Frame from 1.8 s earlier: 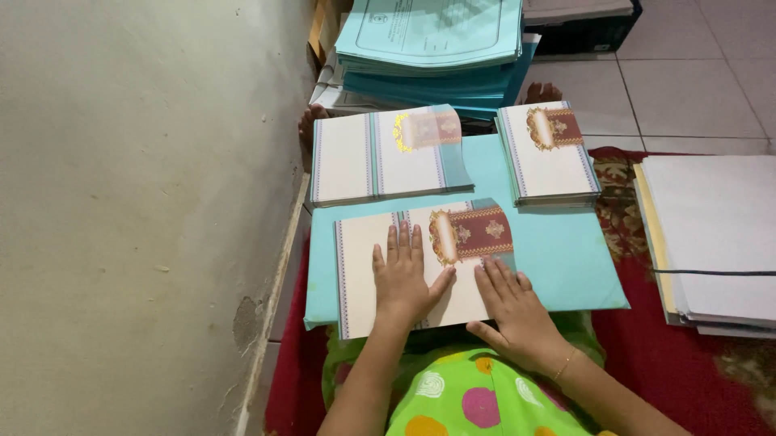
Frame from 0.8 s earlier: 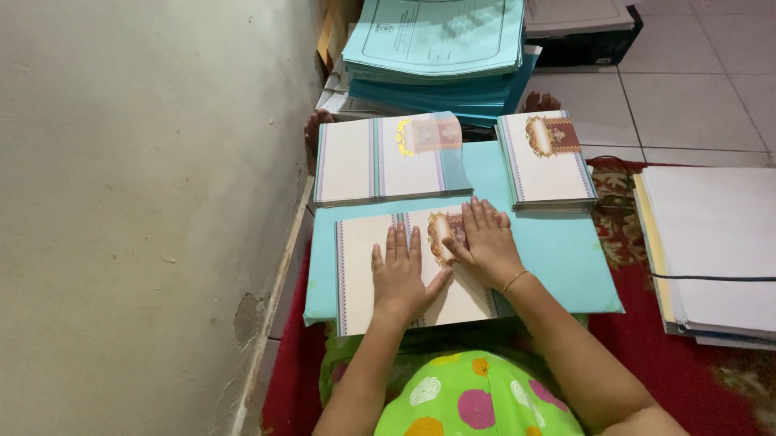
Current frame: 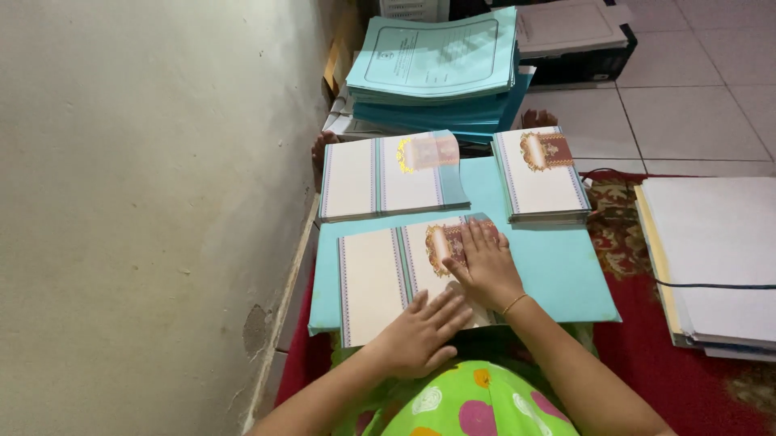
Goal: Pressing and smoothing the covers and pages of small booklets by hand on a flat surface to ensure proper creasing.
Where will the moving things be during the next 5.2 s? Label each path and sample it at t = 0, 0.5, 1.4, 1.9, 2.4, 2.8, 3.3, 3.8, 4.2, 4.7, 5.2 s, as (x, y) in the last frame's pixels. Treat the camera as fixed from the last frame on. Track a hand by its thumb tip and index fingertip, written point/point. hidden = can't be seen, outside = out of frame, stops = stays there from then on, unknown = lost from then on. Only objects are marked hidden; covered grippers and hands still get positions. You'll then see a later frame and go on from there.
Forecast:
left hand: (461, 351)/(474, 311) (455, 325)/(446, 263) (434, 284)/(423, 244) (454, 321)/(449, 275) (431, 257)/(403, 228) (428, 256)/(402, 230) (429, 257)/(404, 231) (432, 258)/(405, 231) (432, 257)/(405, 231) (459, 354)/(474, 315) (451, 362)/(465, 309)
right hand: (445, 261)/(463, 224) (446, 261)/(462, 228) (447, 260)/(463, 228) (447, 260)/(462, 228) (462, 340)/(467, 287) (441, 271)/(460, 234) (448, 253)/(466, 222) (447, 279)/(465, 244) (450, 342)/(465, 294) (446, 257)/(464, 226) (449, 258)/(466, 221)

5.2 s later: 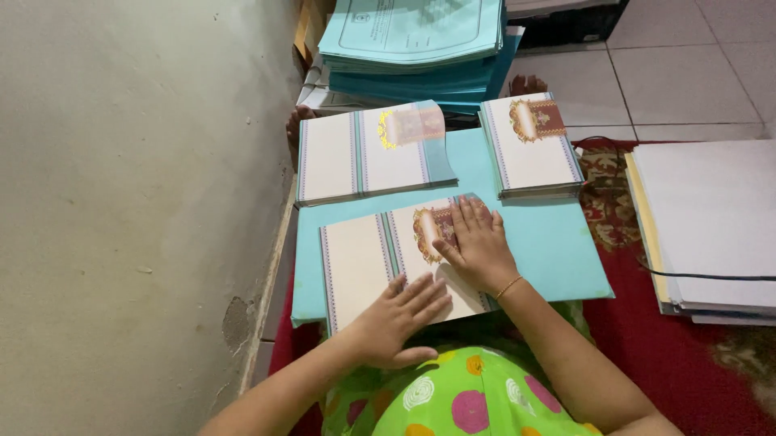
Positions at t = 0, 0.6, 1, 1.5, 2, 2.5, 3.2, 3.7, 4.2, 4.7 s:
cream invitation card with maroon and gold ornament: (411, 263) (411, 265) (411, 265) (412, 268) (414, 265) (466, 243) (440, 262) (442, 259) stops
left hand: (439, 353)/(453, 296) (446, 354)/(456, 301) (443, 290)/(417, 243) (389, 257)/(359, 227) (378, 330)/(356, 277) (515, 339)/(468, 238) (414, 246)/(389, 215) (435, 244)/(408, 220) (437, 246)/(416, 217) (454, 277)/(431, 242)
right hand: (434, 242)/(452, 200) (433, 242)/(449, 206) (433, 241)/(448, 206) (433, 241)/(449, 207) (438, 239)/(451, 202) (464, 224)/(457, 198) (434, 245)/(447, 211) (446, 238)/(439, 213) stops

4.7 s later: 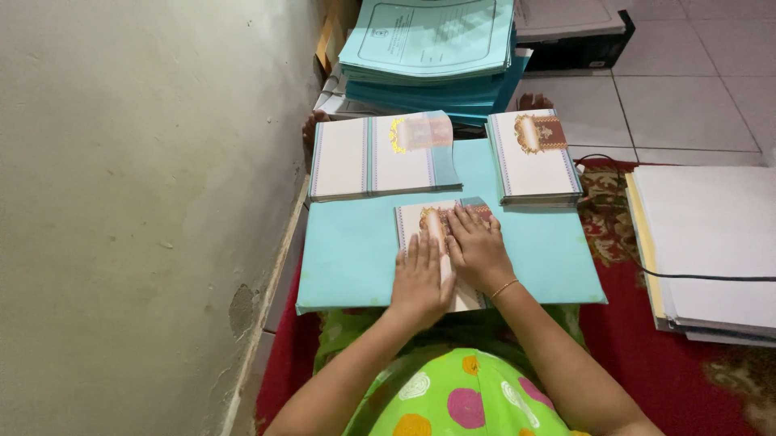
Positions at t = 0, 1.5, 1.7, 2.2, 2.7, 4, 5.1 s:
cream invitation card with maroon and gold ornament: (445, 256) (444, 258) (444, 257) (443, 258) (443, 259) (431, 226) (434, 260)
left hand: (455, 276)/(435, 242) (435, 235)/(413, 209) (460, 294)/(442, 254) (457, 279)/(437, 242) (439, 243)/(417, 217) (438, 295)/(431, 254) (431, 259)/(413, 252)
right hand: (449, 238)/(446, 214) (450, 238)/(446, 215) (448, 240)/(443, 217) (447, 241)/(443, 217) (449, 239)/(445, 217) (506, 216)/(487, 194) (441, 254)/(418, 243)

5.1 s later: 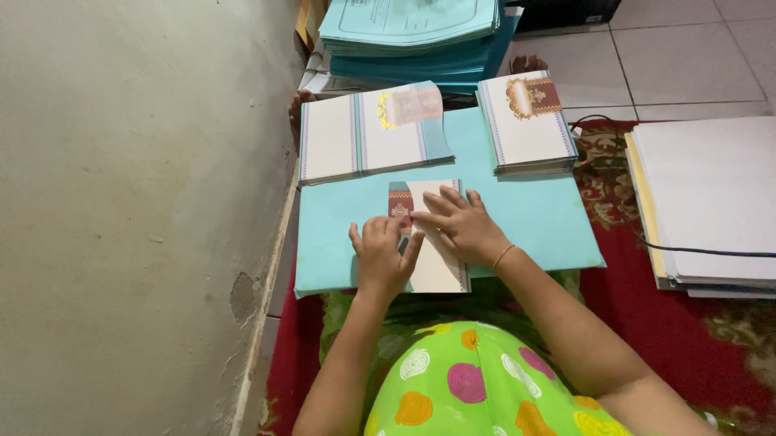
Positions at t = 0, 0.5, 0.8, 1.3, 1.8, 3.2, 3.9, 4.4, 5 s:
left hand: (424, 236)/(406, 230) (450, 257)/(406, 215) (440, 232)/(400, 197) (452, 280)/(406, 232) (449, 269)/(405, 220) (450, 279)/(407, 229) (453, 281)/(408, 235) (446, 272)/(402, 227) (446, 246)/(407, 205)
right hand: (435, 230)/(411, 221) (424, 237)/(412, 217) stops

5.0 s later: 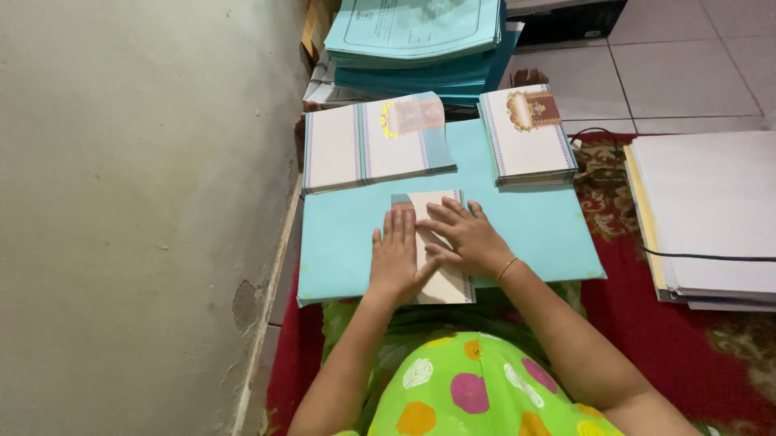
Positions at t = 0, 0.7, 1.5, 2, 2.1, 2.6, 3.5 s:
left hand: (448, 255)/(410, 213) (427, 246)/(408, 218) stops
right hand: (427, 246)/(419, 223) (438, 258)/(450, 225) (429, 212)/(448, 186) (437, 256)/(450, 225) (428, 212)/(443, 185) (434, 252)/(449, 221) (432, 220)/(446, 192)

